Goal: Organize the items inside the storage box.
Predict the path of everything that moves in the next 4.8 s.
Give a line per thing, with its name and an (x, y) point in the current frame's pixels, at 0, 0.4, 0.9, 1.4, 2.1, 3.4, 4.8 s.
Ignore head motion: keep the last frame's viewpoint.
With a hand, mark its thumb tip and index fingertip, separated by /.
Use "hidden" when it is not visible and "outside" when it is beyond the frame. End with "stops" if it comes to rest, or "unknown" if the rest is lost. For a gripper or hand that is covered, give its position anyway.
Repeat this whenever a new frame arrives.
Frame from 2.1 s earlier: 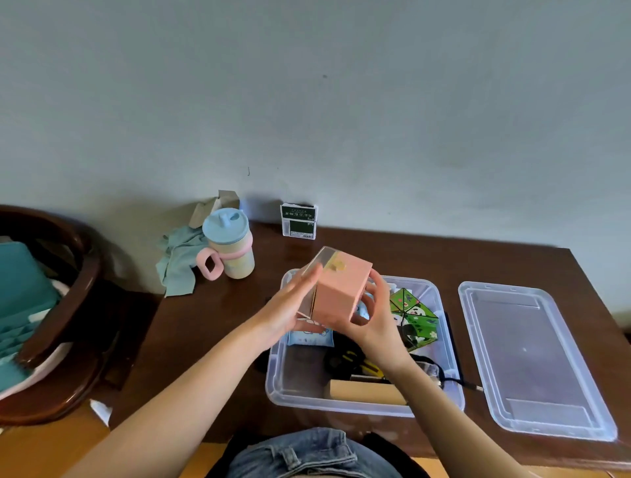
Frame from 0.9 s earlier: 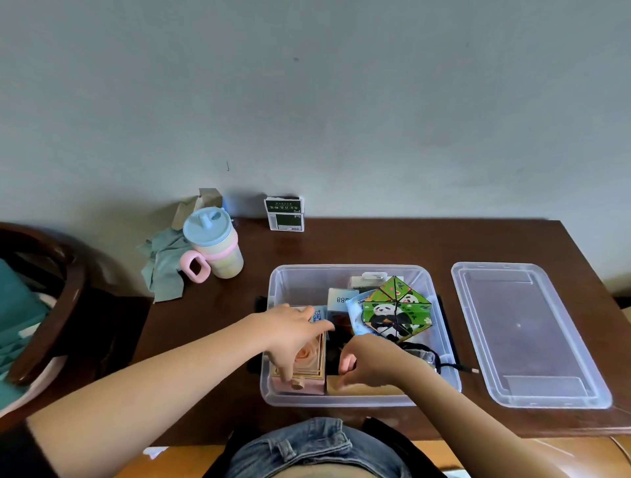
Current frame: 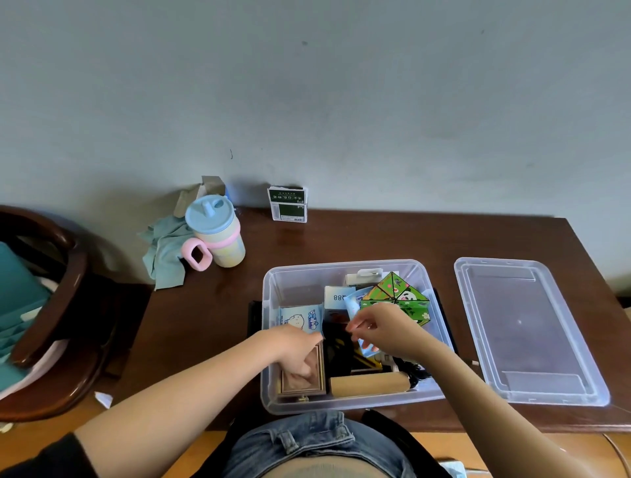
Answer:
green panda puzzle cube: (397, 300) (397, 300) (397, 300) (397, 300) (384, 314) (334, 339) (302, 368)
left hand: (311, 370)/(317, 340) (323, 361)/(318, 337) (312, 358)/(305, 348) (289, 346)/(291, 344) (356, 323)/(358, 325) (314, 290)/(321, 298) (287, 311)/(300, 303)
right hand: (355, 327)/(344, 332) (340, 356)/(327, 349) (344, 354)/(336, 348) (353, 326)/(342, 333) (378, 322)/(387, 288) (325, 321)/(319, 310) (318, 337)/(305, 339)

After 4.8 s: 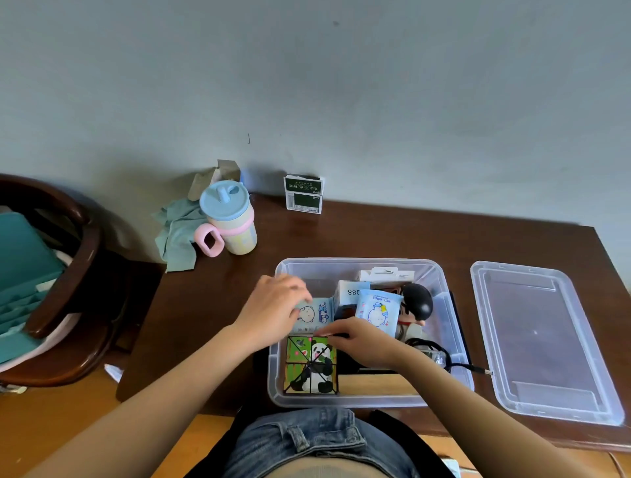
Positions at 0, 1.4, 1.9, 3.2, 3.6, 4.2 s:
blue wet wipe packet: (313, 313) (305, 282) (333, 263) (312, 313) (313, 312) hidden
blue wet wipe packet: (379, 311) (379, 311) (379, 311) (382, 288) (347, 261) (324, 304)
left hand: (298, 304)/(311, 298) (287, 271)/(301, 265) (314, 258)/(316, 250) (297, 287)/(304, 298) (334, 264)/(336, 266) (310, 276)/(320, 282)
right hand: (327, 334)/(314, 334) (312, 285)/(313, 276) (341, 280)/(338, 273) (409, 279)/(400, 285) (358, 289)/(356, 293) (374, 284)/(369, 285)

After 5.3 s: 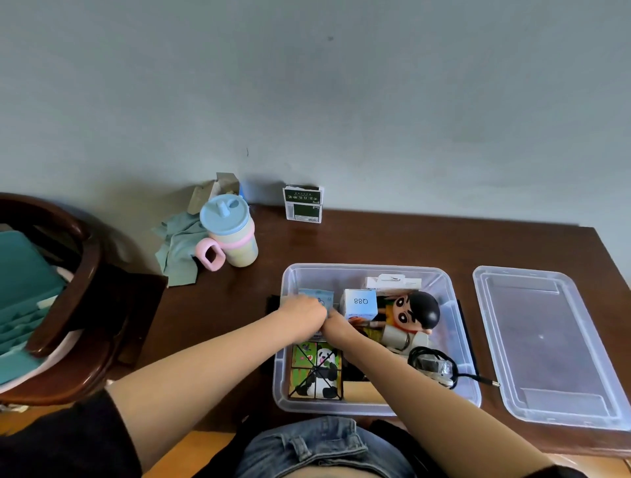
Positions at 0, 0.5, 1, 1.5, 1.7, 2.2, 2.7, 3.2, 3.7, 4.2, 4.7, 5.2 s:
blue wet wipe packet: (317, 301) (316, 299) (328, 314) stops
black-haired cartoon figurine: (409, 311) (409, 311) (409, 311) (401, 311) (403, 306) (445, 280) (445, 284) (331, 300) (314, 307) (315, 304) (316, 304) (324, 298)
small blue Q88 box: (359, 305) (359, 305) (365, 304) (366, 308) (366, 308) (378, 307) (394, 305) stops
left hand: (303, 312)/(310, 310) (305, 328)/(305, 325) (352, 300)/(345, 309) (355, 301)/(347, 305) (355, 301)/(348, 307) (369, 299)/(357, 286) (376, 296)/(369, 290) (299, 257)/(315, 257) (317, 290)/(324, 272) (324, 301)/(327, 272) (320, 305)/(322, 277) (341, 290)/(338, 275)
right hand: (319, 323)/(313, 321) (323, 325)/(318, 312) (417, 295)/(410, 292) (400, 314)/(419, 288) (390, 313)/(413, 295) (428, 276)/(457, 255) (439, 283)/(461, 256) (329, 313)/(318, 275) (328, 321)/(309, 280) (332, 318)/(326, 300) (350, 321)/(335, 308) (439, 311)/(423, 309)

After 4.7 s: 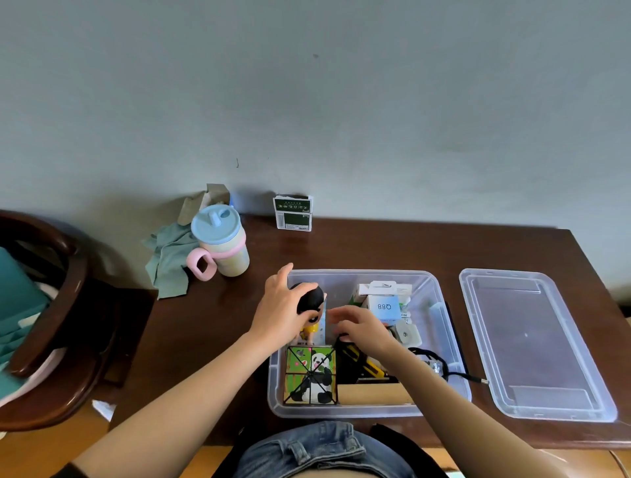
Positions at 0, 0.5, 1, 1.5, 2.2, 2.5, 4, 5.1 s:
black-haired cartoon figurine: (309, 310) (323, 304) (326, 295) stops
grey handheld mini fan: (405, 334) (405, 334) (405, 334) (402, 334) (410, 328) (414, 320) (360, 293) (360, 291)
left hand: (313, 311)/(313, 283) (333, 296)/(329, 280) (381, 299)/(366, 297) (380, 302)/(372, 293) (383, 303)/(370, 298) (368, 295)/(366, 315) (351, 297)/(356, 280) (344, 303)/(351, 302)
right hand: (342, 326)/(327, 314) (428, 312)/(413, 311) (416, 316)/(405, 318) (403, 336)/(400, 328) (397, 330)/(406, 321) (402, 338)/(400, 311) (397, 330)/(392, 327) (389, 352)/(410, 352)

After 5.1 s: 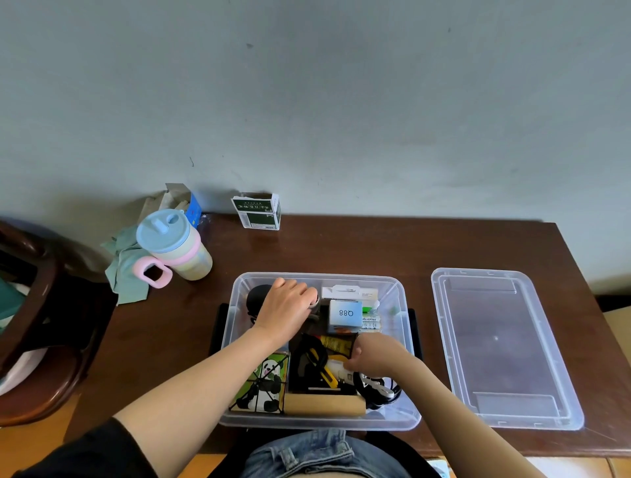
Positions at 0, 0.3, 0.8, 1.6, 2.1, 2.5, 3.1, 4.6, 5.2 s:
white USB charger: (340, 368) (338, 368) (336, 370) (375, 315) (378, 303) (364, 304) (313, 345) (318, 326) (320, 328)
left hand: (299, 311)/(303, 311) (305, 323)/(303, 308) (328, 345)/(310, 335) (303, 349)/(329, 340) (331, 341)/(342, 335) (351, 327)/(351, 323) (304, 345)/(309, 327) (289, 321)/(295, 319) (294, 317)/(299, 319)
right hand: (345, 361)/(363, 362) (344, 369)/(360, 363) (344, 384)/(353, 370) (365, 327)/(362, 308) (376, 309)/(366, 292) (361, 305)/(353, 290) (314, 331)/(315, 354) (332, 356)/(339, 358) (332, 357)/(337, 358)

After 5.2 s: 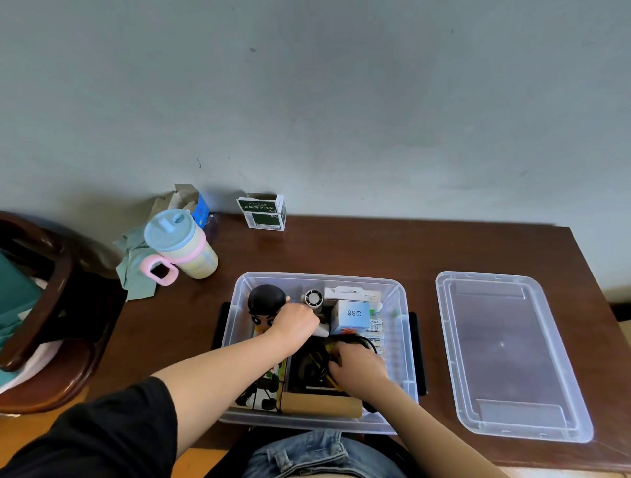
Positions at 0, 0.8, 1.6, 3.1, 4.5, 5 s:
white USB charger: (320, 329) (309, 323) (309, 323) (309, 323) (309, 323) hidden
coiled black USB cable: (353, 346) (353, 346) (353, 346) (353, 346) (338, 355) (314, 336)
bundled black cable: (312, 365) (309, 374) (313, 363) (308, 345) (298, 328) (299, 340)
yellow utility knife: (333, 380) (333, 380) (333, 380) (350, 360) hidden hidden
left hand: (295, 318)/(300, 320) (314, 348)/(314, 352) (308, 343)/(305, 332) (317, 343)/(312, 353) (297, 319)/(308, 324) (309, 311)/(322, 331)
right hand: (332, 358)/(337, 359) (349, 323)/(346, 303) (355, 337)/(345, 318) (371, 356)/(371, 359) (359, 341)/(355, 340) (332, 327)/(335, 336)

